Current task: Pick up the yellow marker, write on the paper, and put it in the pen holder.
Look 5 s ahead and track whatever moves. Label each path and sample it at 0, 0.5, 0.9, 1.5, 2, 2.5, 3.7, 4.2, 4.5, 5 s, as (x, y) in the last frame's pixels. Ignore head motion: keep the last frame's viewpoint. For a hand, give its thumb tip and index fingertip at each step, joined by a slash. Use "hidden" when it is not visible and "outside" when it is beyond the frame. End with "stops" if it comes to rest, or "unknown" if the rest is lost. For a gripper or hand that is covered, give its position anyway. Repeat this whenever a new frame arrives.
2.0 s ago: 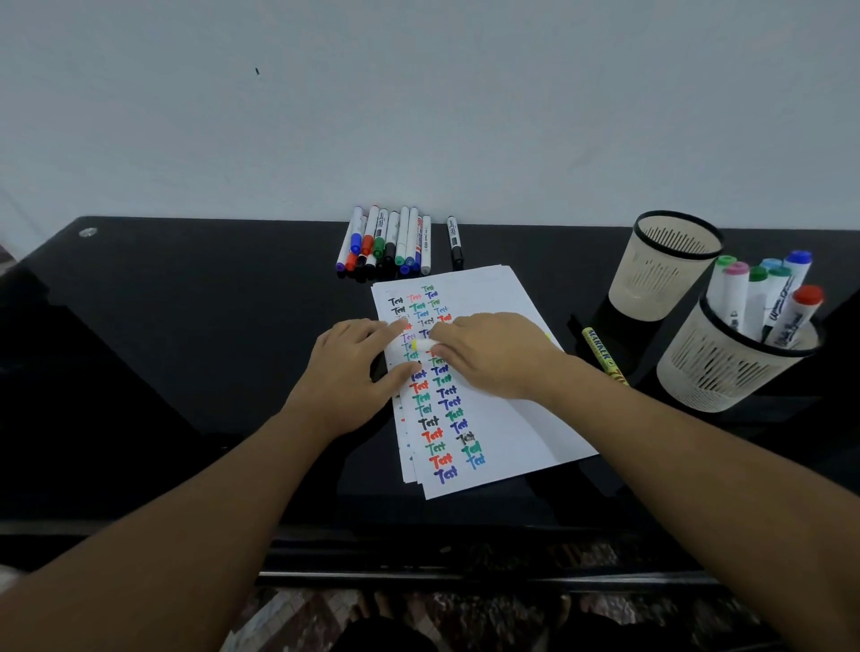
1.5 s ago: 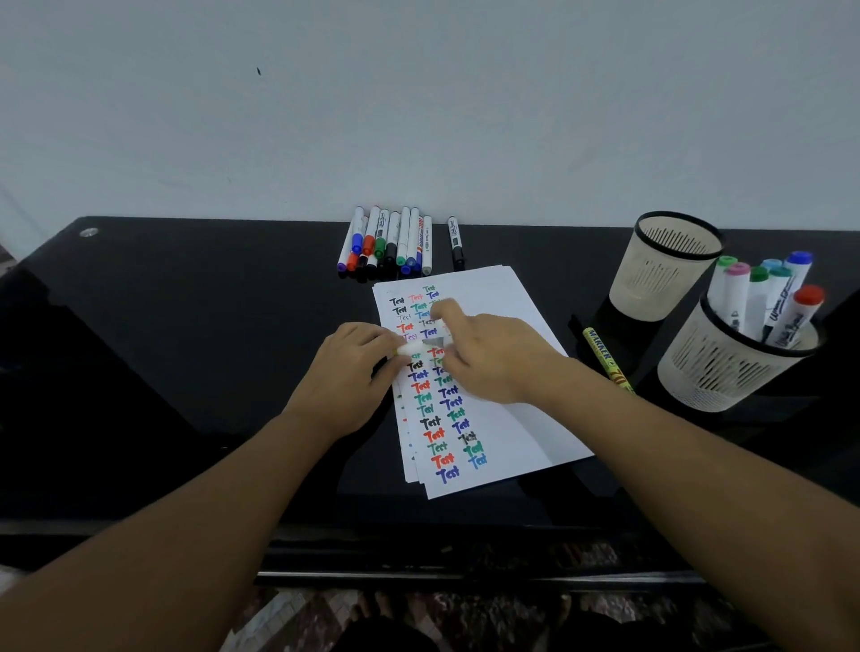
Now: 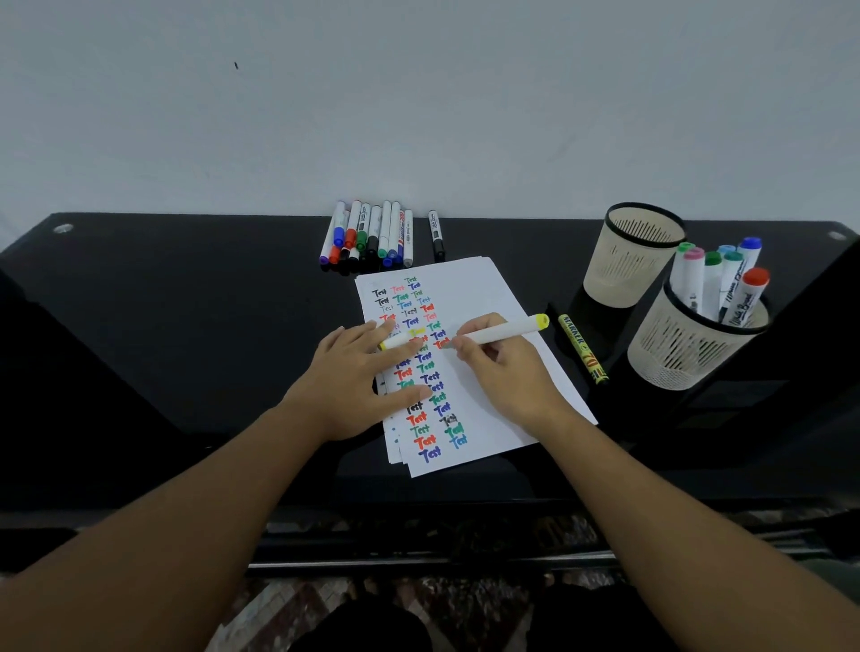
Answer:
white marker with yellow ends: (497, 332) (496, 330) (497, 330) (500, 330) (505, 330) (505, 330) (503, 343) (486, 353) (480, 335) (462, 344)
left hand: (422, 388)/(418, 338) (422, 387)/(418, 339) (422, 387)/(418, 338) (421, 387)/(418, 339) (422, 387)/(418, 339) (421, 386)/(417, 338) (399, 349)/(382, 318) (389, 343)/(393, 328) (391, 337)/(393, 322) (400, 347)/(404, 329)
right hand: (459, 334)/(459, 337) (457, 336)/(454, 341) (459, 335)/(455, 339) (462, 333)/(460, 339) (467, 333)/(464, 338) (466, 333)/(465, 339) (483, 344)/(468, 319) (477, 324)/(467, 293) (470, 336)/(462, 325) (453, 340)/(439, 327)

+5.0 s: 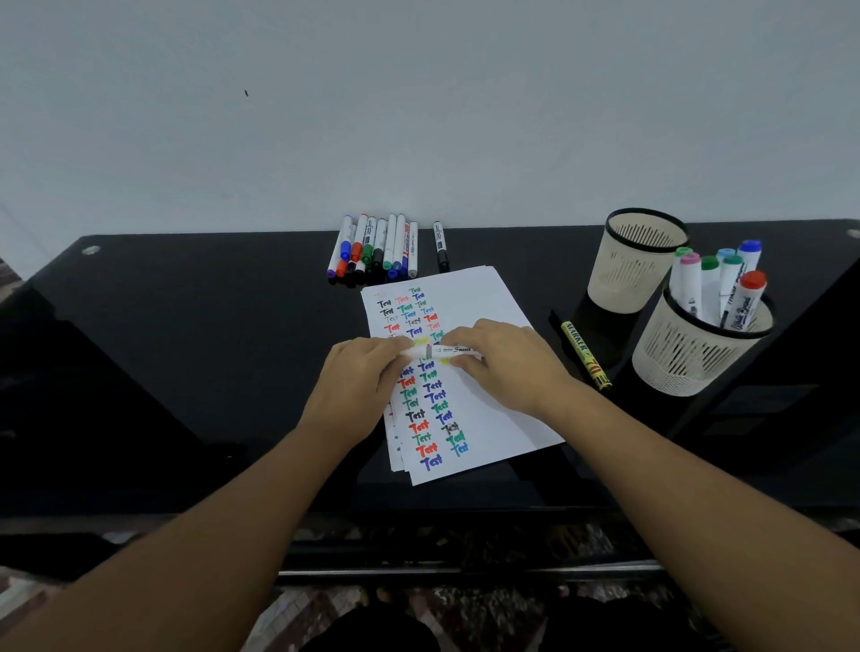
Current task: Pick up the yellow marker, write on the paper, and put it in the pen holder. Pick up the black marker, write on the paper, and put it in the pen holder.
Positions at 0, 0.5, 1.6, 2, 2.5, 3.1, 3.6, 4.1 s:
white marker with yellow ends: (464, 352) (441, 347) (503, 347) (512, 341) (717, 270) (778, 253) (713, 274) (712, 271)
white cap with yellow tip: (413, 352) (414, 340) (484, 291) (480, 353) (757, 226) (791, 220) (710, 259) (716, 246)
left hand: (402, 357)/(407, 339) (411, 359)/(396, 305) (439, 383)/(413, 325) (439, 383)/(412, 326) (436, 386)/(407, 333) (436, 387)/(407, 335) (436, 385)/(406, 336) (427, 378)/(402, 337)
right hand: (454, 349)/(441, 336) (440, 346)/(423, 306) (486, 324)/(456, 305) (519, 337)/(524, 328) (674, 285)/(687, 285) (741, 281)/(755, 289) (716, 294)/(748, 276) (721, 274)/(719, 289)

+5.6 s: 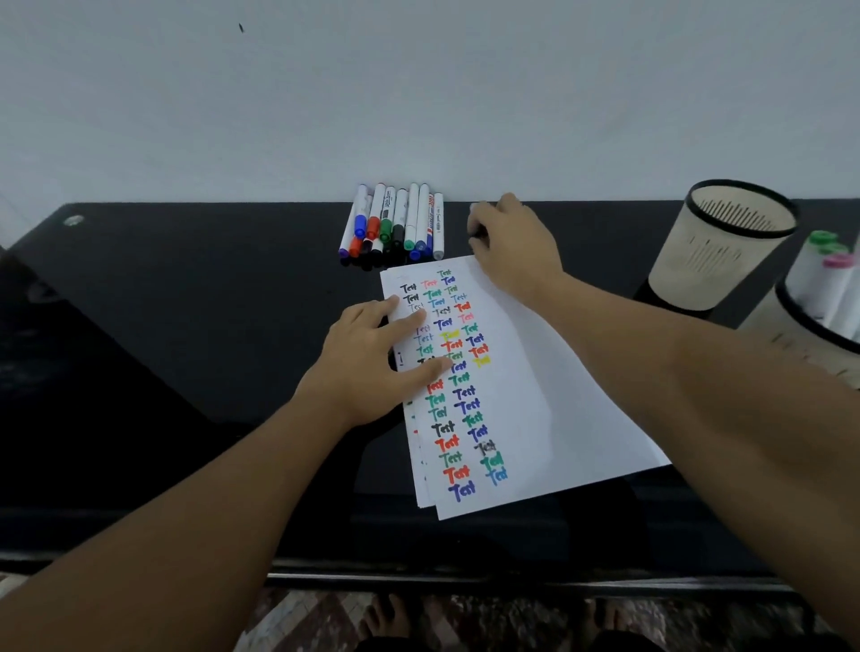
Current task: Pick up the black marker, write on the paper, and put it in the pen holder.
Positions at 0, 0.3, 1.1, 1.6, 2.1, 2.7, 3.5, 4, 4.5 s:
black marker with white barrel: (477, 231) (496, 232) (470, 338) (456, 341) (454, 341) (516, 330) (545, 347) (535, 354) (535, 353)
black marker cap: hidden (490, 236) (452, 337) (438, 339) (434, 340) (432, 351) (425, 336) stops
left hand: (443, 361)/(420, 310) (444, 360)/(420, 309) (432, 354)/(424, 307) (420, 351)/(427, 319) (422, 348)/(425, 326) (441, 362)/(444, 289) (456, 387)/(448, 329) (464, 396)/(450, 329) (463, 396)/(449, 330)
right hand: (477, 235)/(476, 231) (500, 235)/(496, 227) (456, 335)/(463, 332) (440, 338)/(443, 327) (441, 338)/(455, 336) (522, 345)/(510, 308) (506, 343)/(504, 370) (495, 351)/(495, 369) (499, 351)/(497, 367)

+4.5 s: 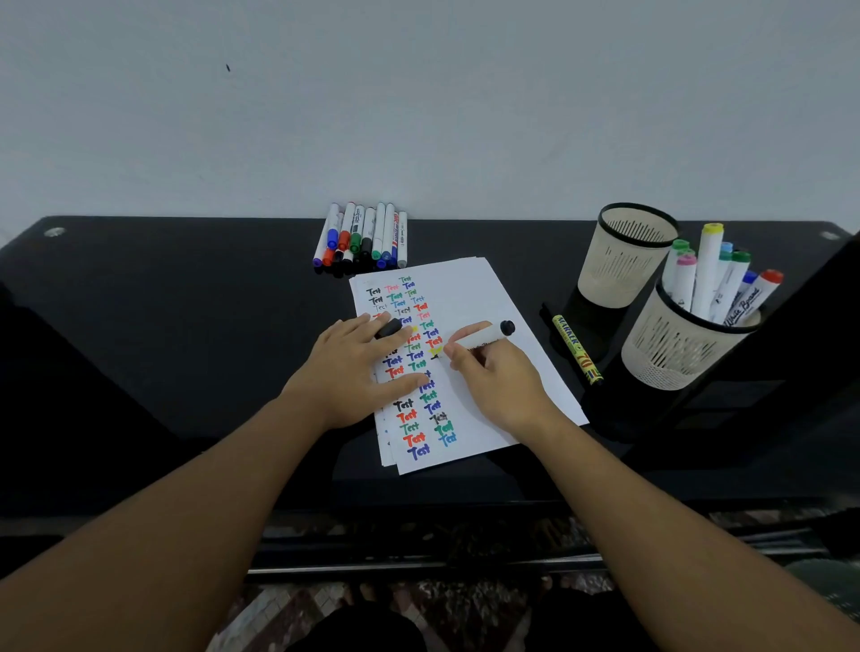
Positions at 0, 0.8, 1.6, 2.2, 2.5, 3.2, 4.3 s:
black marker with white barrel: (478, 339) (485, 338) (485, 338) (497, 335) (475, 348) (464, 322) (438, 338)
black marker cap: (388, 328) (389, 327) (388, 328) (392, 332) (396, 337) (390, 330) (409, 338)
left hand: (421, 376)/(410, 325) (420, 377)/(410, 326) (421, 376)/(409, 326) (409, 359)/(399, 299) (385, 345)/(385, 327) (385, 337)/(387, 316) (401, 349)/(402, 314)
right hand: (450, 339)/(450, 353) (457, 339)/(457, 355) (461, 338)/(458, 349) (468, 330)/(467, 326) (478, 364)/(452, 319) (459, 325)/(456, 308) (428, 342)/(412, 311)

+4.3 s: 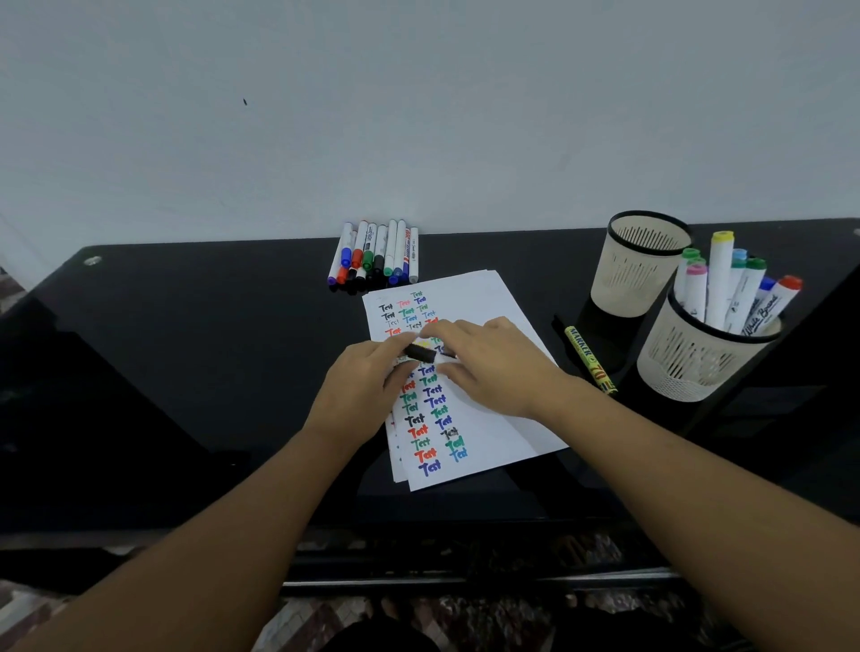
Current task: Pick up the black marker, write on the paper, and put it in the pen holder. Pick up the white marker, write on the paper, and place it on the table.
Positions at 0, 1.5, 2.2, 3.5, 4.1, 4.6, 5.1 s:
black marker with white barrel: (447, 354) (500, 296) (632, 129) (650, 234) stops
black marker cap: (419, 354) (488, 339) (613, 184) hidden hidden hidden hidden
left hand: (411, 365)/(412, 330) (436, 374)/(409, 334) (436, 378)/(409, 336) (431, 363)/(396, 325) stops
right hand: (438, 357)/(421, 327) (484, 298)/(487, 322) (613, 147)/(633, 141) (465, 261)/(456, 257) (437, 281)/(409, 277) (432, 269)/(412, 269) (424, 266)/(404, 243)

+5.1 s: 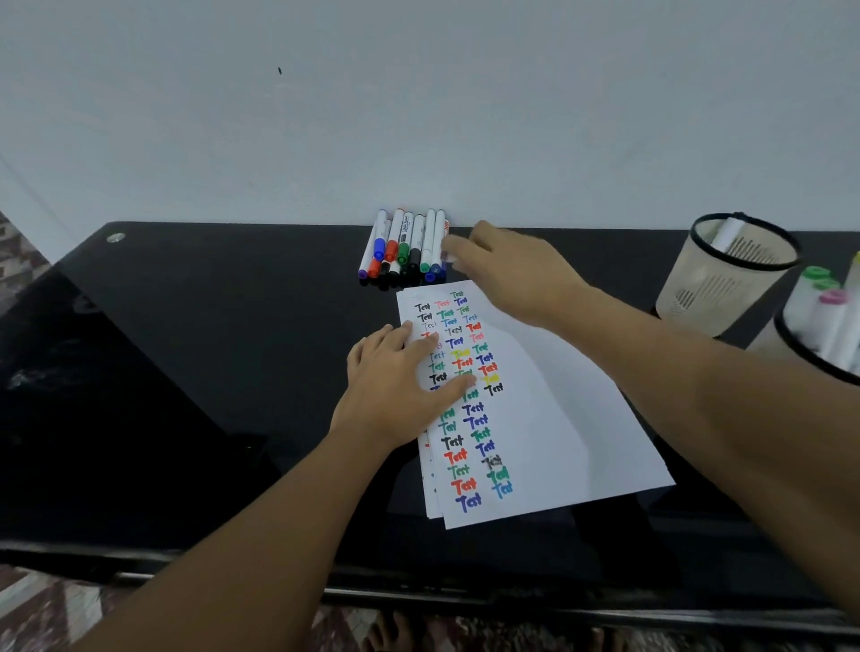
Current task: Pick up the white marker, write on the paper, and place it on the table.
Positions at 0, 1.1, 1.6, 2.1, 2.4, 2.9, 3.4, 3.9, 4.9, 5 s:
white marker with gray ends: (449, 251) (477, 352) (507, 349) (581, 390) (591, 386) (572, 389) (572, 388) (579, 389) (549, 408) (567, 396)
left hand: (471, 375)/(433, 330) (446, 363)/(443, 342) (468, 383)/(461, 309) (484, 428)/(475, 364) (490, 437)/(472, 361) (490, 435)/(471, 360) (489, 437)/(469, 361) (491, 439)/(469, 360) (448, 364)/(445, 345) (447, 362)/(445, 343)
right hand: (469, 266)/(447, 237) (484, 351)/(476, 324) (532, 371)/(524, 335) (522, 381)/(522, 378) (531, 378)/(530, 392) (519, 386)/(518, 398) (522, 384)/(519, 390) (525, 384)/(526, 398) (547, 372)/(537, 342) (559, 364)/(567, 326)

